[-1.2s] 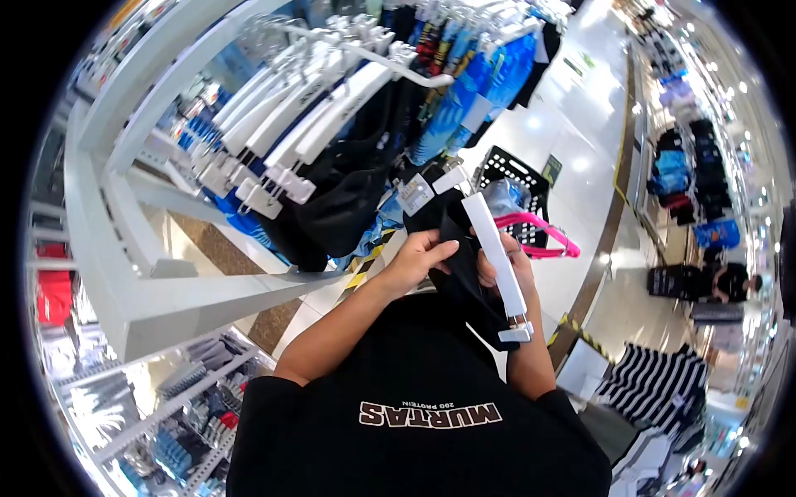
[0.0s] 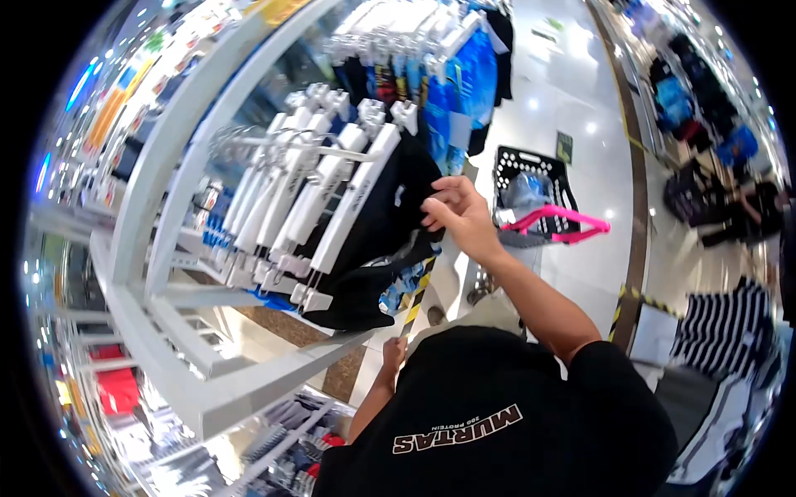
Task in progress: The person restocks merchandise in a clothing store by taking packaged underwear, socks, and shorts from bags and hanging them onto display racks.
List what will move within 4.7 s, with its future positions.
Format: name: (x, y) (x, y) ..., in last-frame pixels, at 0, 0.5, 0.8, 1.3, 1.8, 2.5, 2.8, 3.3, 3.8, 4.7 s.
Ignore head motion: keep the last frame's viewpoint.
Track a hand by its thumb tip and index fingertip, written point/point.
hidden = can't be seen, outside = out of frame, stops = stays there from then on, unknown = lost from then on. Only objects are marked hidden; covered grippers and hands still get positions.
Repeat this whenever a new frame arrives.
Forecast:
blue leaf-print shorts on white hanger: (470, 81) (470, 81) (470, 81) (480, 77) (495, 78) (562, 134) (569, 151) (570, 158) (571, 156) (539, 147)
black shopping basket with pink handle: (535, 196) (546, 183) (553, 162) (550, 130) (549, 123) (558, 127) stops
left hand: (405, 337)/(403, 343) (414, 345)/(410, 344) (460, 264)/(455, 269) (462, 73)/(428, 66) (479, 49)/(469, 58) (603, 177)/(597, 158) (580, 138)/(574, 144) (594, 160)/(585, 164) (581, 150)/(577, 159) (525, 145)/(538, 143)
right hand: (431, 200)/(433, 187) (551, 216)/(559, 207) (555, 194)/(561, 187) (553, 148)/(558, 140) (551, 133)/(555, 119) (581, 123)/(571, 116) (608, 139)/(589, 128) (609, 151)/(595, 144) (603, 149)/(594, 146) (552, 76)/(538, 61)

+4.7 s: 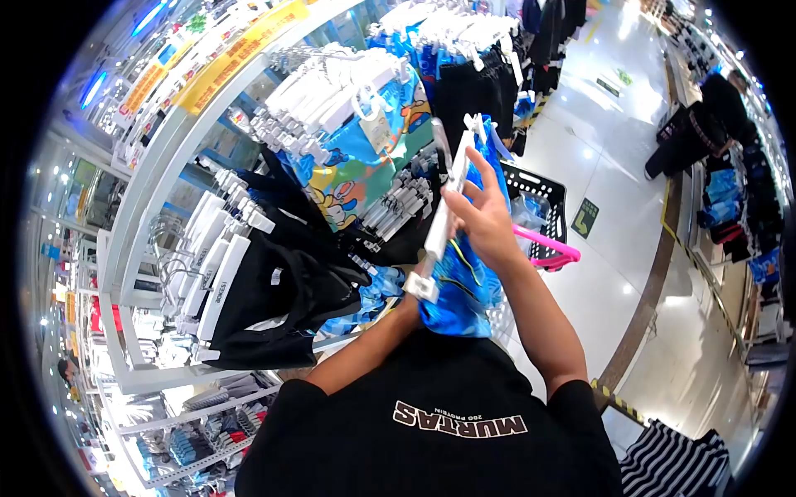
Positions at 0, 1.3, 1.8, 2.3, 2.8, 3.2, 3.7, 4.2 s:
blue leaf-print shorts on white hanger: (466, 255) (395, 172) stops
black shopping basket with pink handle: (532, 214) (538, 215) (549, 212) (565, 185) (550, 144) (550, 134) (557, 122) (552, 76)
left hand: (435, 256)/(458, 254) (452, 285)/(448, 271) (525, 235)/(520, 229) (536, 204)/(532, 198) (554, 175)/(553, 169) (545, 161)/(543, 146) (490, 161)/(490, 164) (488, 155)/(488, 156)
right hand: (447, 196)/(468, 154) (541, 255)/(556, 245) (532, 240)/(550, 247) (542, 203)/(558, 209) (557, 177)/(573, 185) (562, 168)/(577, 177) (553, 142)/(561, 139) (502, 60)/(498, 58)

